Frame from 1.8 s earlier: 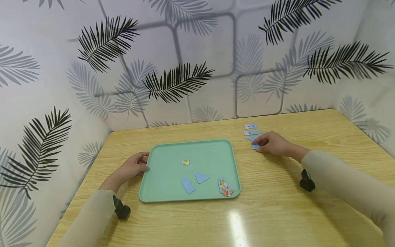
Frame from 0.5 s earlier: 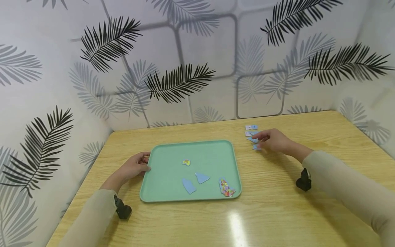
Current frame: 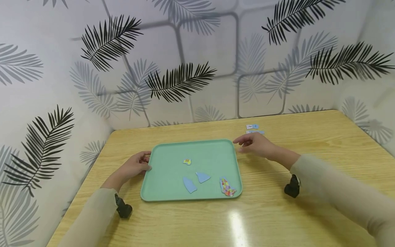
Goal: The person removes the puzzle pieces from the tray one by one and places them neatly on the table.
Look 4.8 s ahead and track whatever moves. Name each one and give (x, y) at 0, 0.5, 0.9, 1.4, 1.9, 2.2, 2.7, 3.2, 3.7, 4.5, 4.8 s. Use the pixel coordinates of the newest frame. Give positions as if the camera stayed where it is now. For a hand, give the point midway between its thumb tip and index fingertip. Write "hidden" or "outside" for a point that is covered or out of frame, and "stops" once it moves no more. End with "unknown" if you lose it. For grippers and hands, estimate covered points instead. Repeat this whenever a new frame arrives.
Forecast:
triangular blue puzzle piece: (202, 177) (202, 177) (202, 177) (202, 177) (202, 177) (202, 177) (203, 173) (209, 167) (221, 162) (248, 155) (254, 156)
right hand: (235, 145) (215, 156) (205, 166) (201, 171) (200, 174) (199, 175) (200, 171) (206, 166) (218, 160) (243, 154) (249, 154)

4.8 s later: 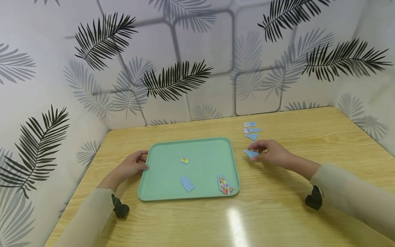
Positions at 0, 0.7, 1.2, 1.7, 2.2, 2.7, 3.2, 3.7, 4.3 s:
triangular blue puzzle piece: (251, 154) (259, 151) stops

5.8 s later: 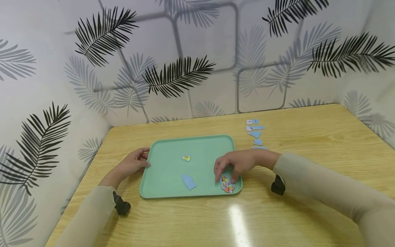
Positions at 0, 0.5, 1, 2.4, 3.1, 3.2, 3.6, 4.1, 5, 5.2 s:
multicolored puzzle piece: (227, 185) (228, 185) (228, 185) (226, 174) (243, 164) (246, 164) (256, 162) (263, 160) stops
right hand: (224, 178) (226, 180) (226, 180) (224, 171) (240, 161) (243, 161) (251, 159) (258, 157) stops

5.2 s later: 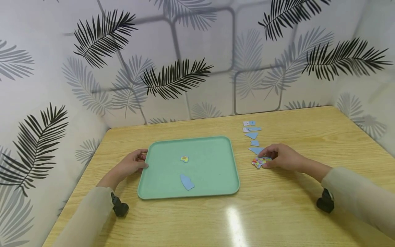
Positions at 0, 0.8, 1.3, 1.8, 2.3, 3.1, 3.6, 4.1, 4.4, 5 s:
right hand: (256, 159) (257, 158) (258, 158) (251, 152) (224, 147) (192, 148) (185, 154) (185, 156) stops

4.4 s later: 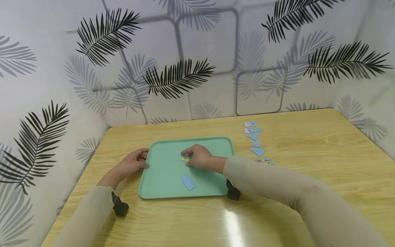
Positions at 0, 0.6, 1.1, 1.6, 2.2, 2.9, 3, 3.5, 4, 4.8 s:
small yellow puzzle piece: (186, 158) (185, 159) (186, 159) (193, 158) (209, 158) (236, 157) (240, 158) (256, 167) (263, 173) (265, 174)
right hand: (186, 157) (186, 158) (187, 158) (193, 157) (208, 157) (232, 156) (236, 156) (251, 164) (257, 170) (259, 171)

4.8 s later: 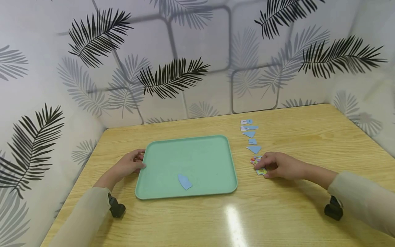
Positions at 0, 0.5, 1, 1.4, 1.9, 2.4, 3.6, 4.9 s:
long pointed blue puzzle piece: (185, 182) (185, 182) (185, 182) (185, 182) (185, 182) (185, 182) (185, 181) (202, 173)
right hand: (255, 169) (255, 169) (253, 165) (239, 159) (211, 164) (192, 176) (186, 179) (202, 172)

